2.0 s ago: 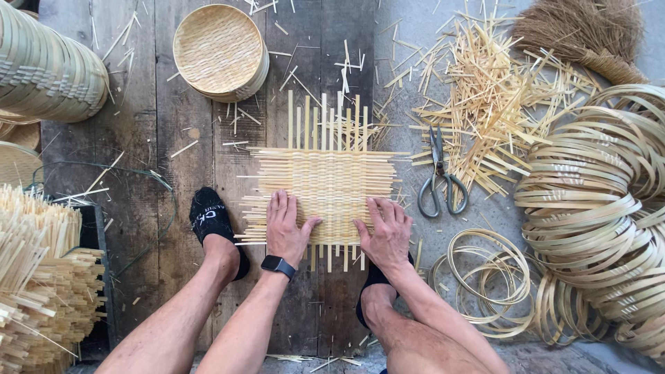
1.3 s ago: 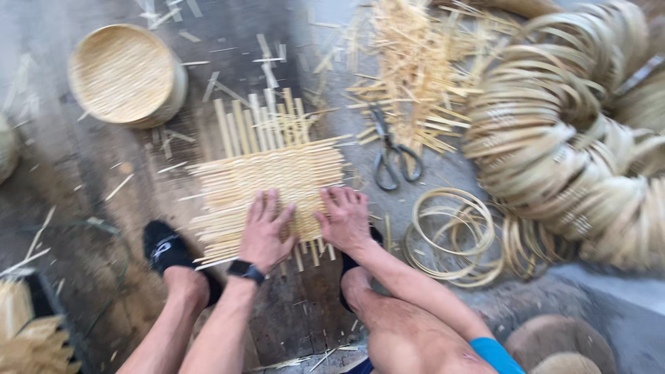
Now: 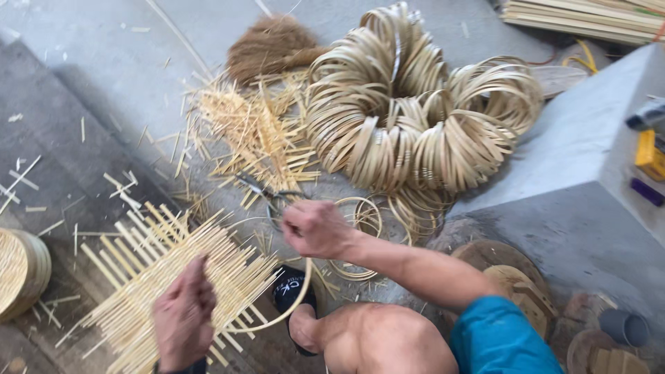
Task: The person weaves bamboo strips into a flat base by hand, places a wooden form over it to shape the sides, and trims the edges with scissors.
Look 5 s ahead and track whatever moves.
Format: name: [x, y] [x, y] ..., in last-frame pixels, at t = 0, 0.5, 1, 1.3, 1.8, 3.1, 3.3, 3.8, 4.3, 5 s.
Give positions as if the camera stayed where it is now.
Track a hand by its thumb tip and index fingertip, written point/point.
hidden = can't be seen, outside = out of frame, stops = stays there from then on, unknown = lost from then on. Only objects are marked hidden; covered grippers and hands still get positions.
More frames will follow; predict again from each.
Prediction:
thin bamboo hoop: [255, 275] [260, 311] [251, 323] [222, 306] [185, 288] [215, 305] [207, 302] [204, 275] stops
left hand: [192, 266]/[205, 258] [155, 289]/[197, 289] [126, 298]/[172, 329] [136, 292]/[170, 296] [105, 309]/[127, 315] [147, 306]/[152, 325] [136, 309]/[147, 321] [173, 304]/[160, 292] [171, 302]/[160, 296] [179, 301]/[173, 303]
right hand: [285, 225]/[290, 227] [214, 293]/[215, 281] [178, 322]/[175, 309] [182, 270]/[183, 254] [215, 220]/[205, 242] [208, 246]/[237, 250] [213, 241]/[222, 259] [228, 247]/[230, 241] [229, 243]/[231, 238] [227, 241]/[230, 235]

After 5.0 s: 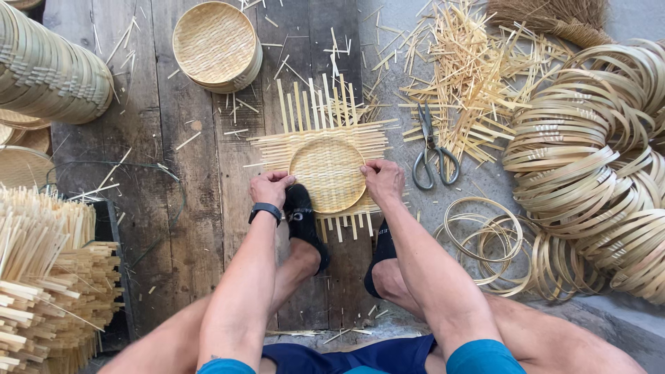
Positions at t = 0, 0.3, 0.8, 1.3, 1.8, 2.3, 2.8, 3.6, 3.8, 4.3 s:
woven bamboo mat (tray base): [326, 172] [326, 172] [326, 172] [331, 148] [327, 155] [328, 165] [329, 168] [324, 167] [327, 173] [338, 168]
thin bamboo hoop: [327, 175] [326, 174] [324, 179] [328, 161] [328, 162] [329, 169] [329, 172] [325, 170] [327, 175] [337, 168]
left hand: [291, 178]/[286, 175] [289, 177]/[284, 172] [290, 181]/[285, 177] [326, 131]/[326, 129] [325, 126]/[324, 129] [330, 130]/[328, 135] [330, 131]/[323, 133] [296, 151]/[296, 154] [297, 156]/[298, 158] [335, 156]/[331, 137]
right hand: [363, 167]/[368, 164] [361, 165]/[366, 162] [359, 169]/[364, 166] [310, 199]/[306, 166] [333, 134]/[332, 116] [345, 126]/[345, 130] [349, 127]/[351, 140] [297, 134]/[308, 137] [300, 139]/[310, 142] [496, 171]/[505, 171]

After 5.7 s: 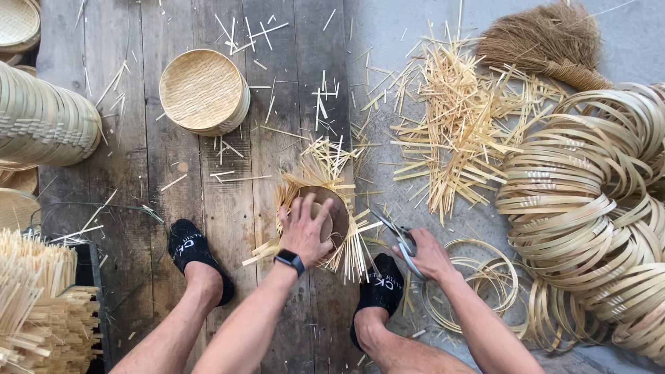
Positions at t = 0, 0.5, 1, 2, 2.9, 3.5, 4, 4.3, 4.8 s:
woven bamboo mat (tray base): [317, 220] [330, 214] [342, 218] [329, 218] [321, 210] [341, 210] [335, 209] stops
metal scissors: [400, 241] [384, 221] [391, 215] [388, 215] [388, 214] [394, 213] [396, 210] [382, 201] [372, 200]
round wooden form: [318, 218] [331, 213] [342, 218] [331, 218] [321, 213] [341, 211] stops
left hand: [329, 246]/[330, 198] [345, 233]/[335, 195] [344, 239]/[351, 199] [349, 230]/[336, 193] [328, 232]/[332, 197] [360, 226]/[342, 192] [353, 233]/[340, 194] [355, 231]/[337, 195] [345, 235]/[342, 194]
right hand: [392, 247]/[408, 231] [397, 233]/[403, 226] [396, 224]/[409, 219] [390, 227]/[409, 219] [386, 229]/[405, 213] [405, 220]/[409, 214] [409, 213]/[409, 210] [400, 211]/[400, 203] [396, 208]/[399, 201]

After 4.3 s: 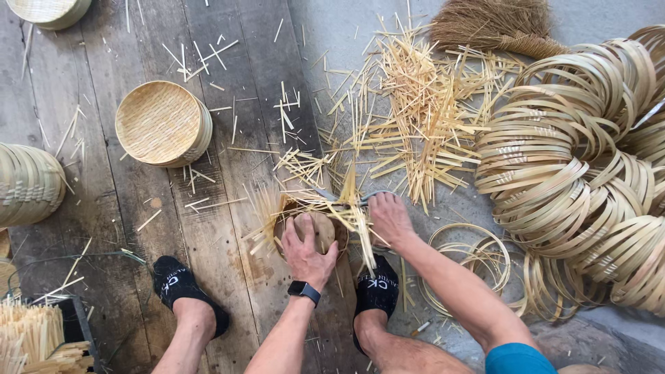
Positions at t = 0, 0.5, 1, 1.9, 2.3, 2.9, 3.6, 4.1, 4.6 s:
thin bamboo hoop: hidden [309, 227] [307, 225] [306, 228] [307, 229] [306, 229] [299, 233] [311, 241] [310, 242]
metal scissors: [359, 206] [348, 207] [357, 195] [362, 199] [369, 201] [394, 156] [408, 193] [402, 195] [402, 195]
round wooden form: [311, 231] [310, 228] [308, 225] [307, 228] [308, 230] [308, 230] [300, 232] [311, 245] [310, 244]
left hand: [334, 244]/[306, 212] [325, 250]/[312, 210] [334, 234]/[297, 205] [331, 238]/[311, 203] [327, 250]/[324, 212] [320, 258]/[329, 224] [316, 235]/[297, 206] [318, 202]/[310, 199] [322, 202]/[313, 199]
right hand: [379, 212]/[377, 203] [374, 209]/[377, 202] [375, 197]/[376, 193] [386, 198]/[383, 191] [384, 203]/[386, 195] [404, 167]/[414, 165] [400, 198]/[414, 196] [355, 229]/[360, 216] [340, 226]/[343, 225]

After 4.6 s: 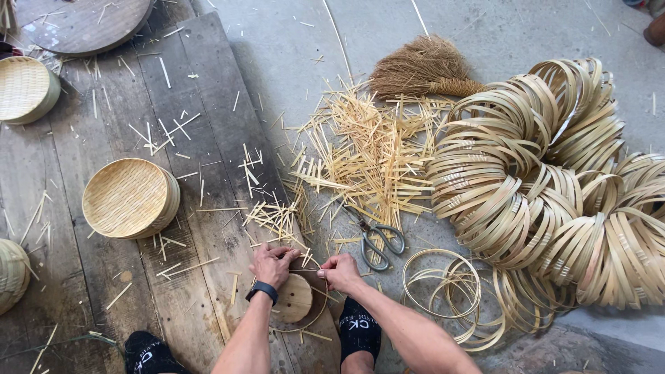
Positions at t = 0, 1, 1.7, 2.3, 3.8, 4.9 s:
woven bamboo mat (tray base): hidden hidden hidden hidden [232, 283] [260, 259]
thin bamboo hoop: [292, 294] [289, 290] [290, 294] [291, 293] [232, 283] [260, 259]
round wooden form: [292, 296] [288, 290] [290, 292] [291, 291] [283, 278] [276, 293]
left hand: [298, 252]/[290, 251] [255, 285]/[249, 286] [267, 307]/[273, 308] [286, 318]/[288, 314] [179, 279]/[198, 278] [274, 304]/[279, 285]
right hand: [320, 273]/[322, 272] [315, 273]/[317, 276] [319, 287]/[320, 290] [317, 303]/[318, 304] [310, 274]/[302, 280] [317, 317]/[314, 312]

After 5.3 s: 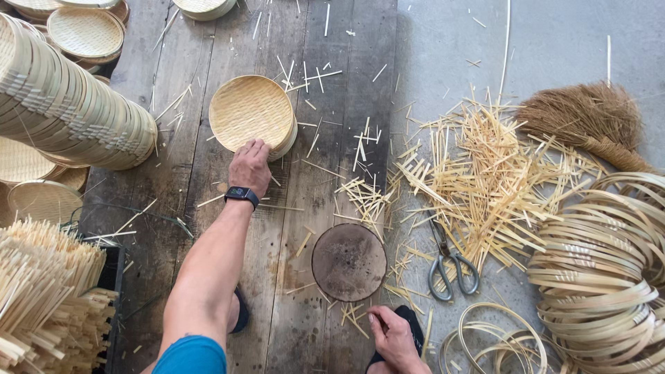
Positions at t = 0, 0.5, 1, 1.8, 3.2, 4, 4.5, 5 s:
woven bamboo mat (tray base): [250, 113] [255, 113] [254, 127] stops
thin bamboo hoop: [250, 113] [255, 113] [254, 127] stops
woven bamboo mat: hidden hidden hidden outside [77, 317] [348, 267] [344, 264] [343, 262]
left hand: [261, 154]/[268, 147] [262, 152]/[269, 145] [147, 223]/[140, 189] outside outside [330, 290]/[311, 261] stops
right hand: [371, 316]/[371, 309] [373, 320]/[372, 313] [381, 320]/[380, 314] [392, 318]/[392, 311] [392, 306]/[382, 302] [415, 306]/[433, 292] [366, 301]/[392, 275] [365, 300]/[390, 272]

